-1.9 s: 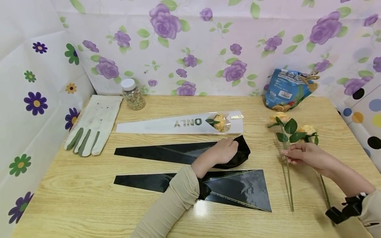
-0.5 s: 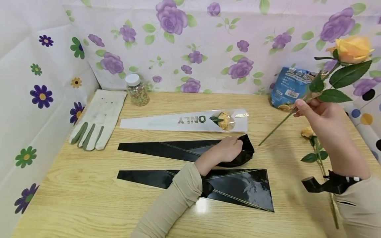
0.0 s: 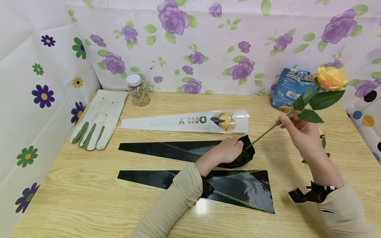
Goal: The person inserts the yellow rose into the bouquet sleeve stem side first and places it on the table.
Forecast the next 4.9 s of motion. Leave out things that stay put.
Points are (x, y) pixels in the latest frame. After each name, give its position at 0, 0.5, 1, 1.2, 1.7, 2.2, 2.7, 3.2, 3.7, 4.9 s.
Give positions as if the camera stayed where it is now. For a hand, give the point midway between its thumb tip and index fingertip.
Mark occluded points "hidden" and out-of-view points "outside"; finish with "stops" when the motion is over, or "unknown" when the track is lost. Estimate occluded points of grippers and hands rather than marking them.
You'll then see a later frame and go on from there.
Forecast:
yellow rose with stem: (298, 108) (293, 120) (295, 124) (294, 124) (284, 127) (281, 129) (283, 123) (284, 125) (282, 132) (261, 141)
right hand: (278, 112) (270, 131) (269, 132) (267, 133) (257, 133) (256, 132) (286, 116) (299, 111) (299, 121) (271, 129)

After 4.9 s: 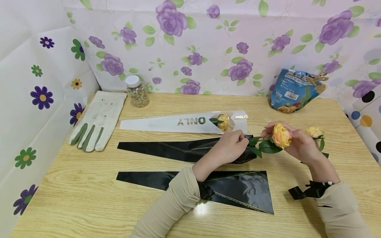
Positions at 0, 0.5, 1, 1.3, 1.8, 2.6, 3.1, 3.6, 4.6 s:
yellow rose with stem: (260, 141) (255, 143) (254, 139) (253, 139) (253, 146) (250, 146) (252, 142) (252, 143) (250, 139)
right hand: (270, 129) (268, 131) (274, 127) (271, 131) (262, 141) (267, 141) (266, 147) (262, 151) (260, 147)

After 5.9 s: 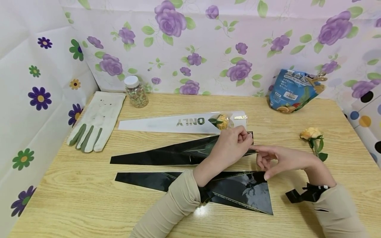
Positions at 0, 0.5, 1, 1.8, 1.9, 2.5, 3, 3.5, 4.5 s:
yellow rose with stem: (205, 151) (205, 152) (201, 151) (211, 152) (213, 152) (214, 150) stops
black bouquet sleeve: (186, 153) (186, 154) (184, 155) (198, 152) (198, 152) (196, 150) (195, 148) (195, 148) (189, 148)
black bouquet sleeve: (217, 188) (217, 188) (217, 188) (217, 188) (217, 188) (217, 188) (217, 188) (217, 188) (191, 182)
left hand: (245, 139) (247, 143) (244, 154) (197, 153) (197, 152) (193, 149) (192, 148) (193, 147) (220, 179)
right hand: (252, 160) (252, 162) (250, 162) (250, 154) (251, 156) (251, 149) (250, 147) (251, 146) (265, 174)

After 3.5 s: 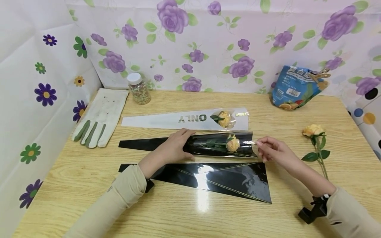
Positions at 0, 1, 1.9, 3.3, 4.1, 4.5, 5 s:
black bouquet sleeve: (205, 177) (192, 172) (191, 171) (196, 172) (194, 170) (193, 171) (191, 173)
left hand: (194, 144) (222, 175) (223, 177) (248, 172) (250, 172) (246, 175) (244, 173)
right hand: (253, 143) (266, 171) (264, 173) (249, 177) (254, 176) stops

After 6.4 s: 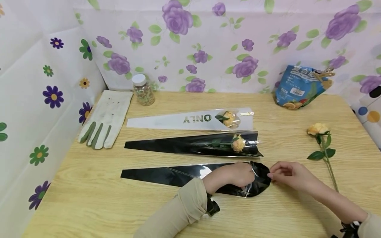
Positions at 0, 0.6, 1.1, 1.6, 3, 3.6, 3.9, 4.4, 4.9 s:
yellow rose with stem: (326, 156) (326, 156) (326, 156) (326, 158) (307, 153) (337, 134) (325, 138) (319, 152) (318, 157)
right hand: (265, 172) (307, 156) (328, 156) (323, 166) (305, 166) (313, 144) (300, 148) (293, 161) (290, 162)

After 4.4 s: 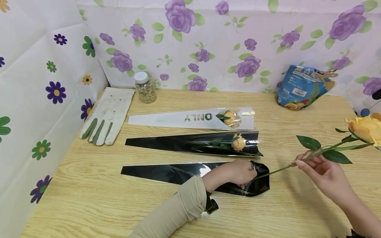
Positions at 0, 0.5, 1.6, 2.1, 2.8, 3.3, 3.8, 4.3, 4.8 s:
yellow rose with stem: (320, 151) (319, 156) (298, 165) (298, 164) (294, 163) (284, 170) (275, 172) (270, 177) (267, 179)
black bouquet sleeve: (195, 171) (198, 167) (198, 168) (199, 167) stops
left hand: (248, 175) (252, 175) (258, 167) (258, 166) (259, 168) (261, 170) stops
right hand: (293, 161) (290, 163) (289, 157) (304, 155) (326, 152) (312, 158) (292, 162) (279, 172) (272, 174)

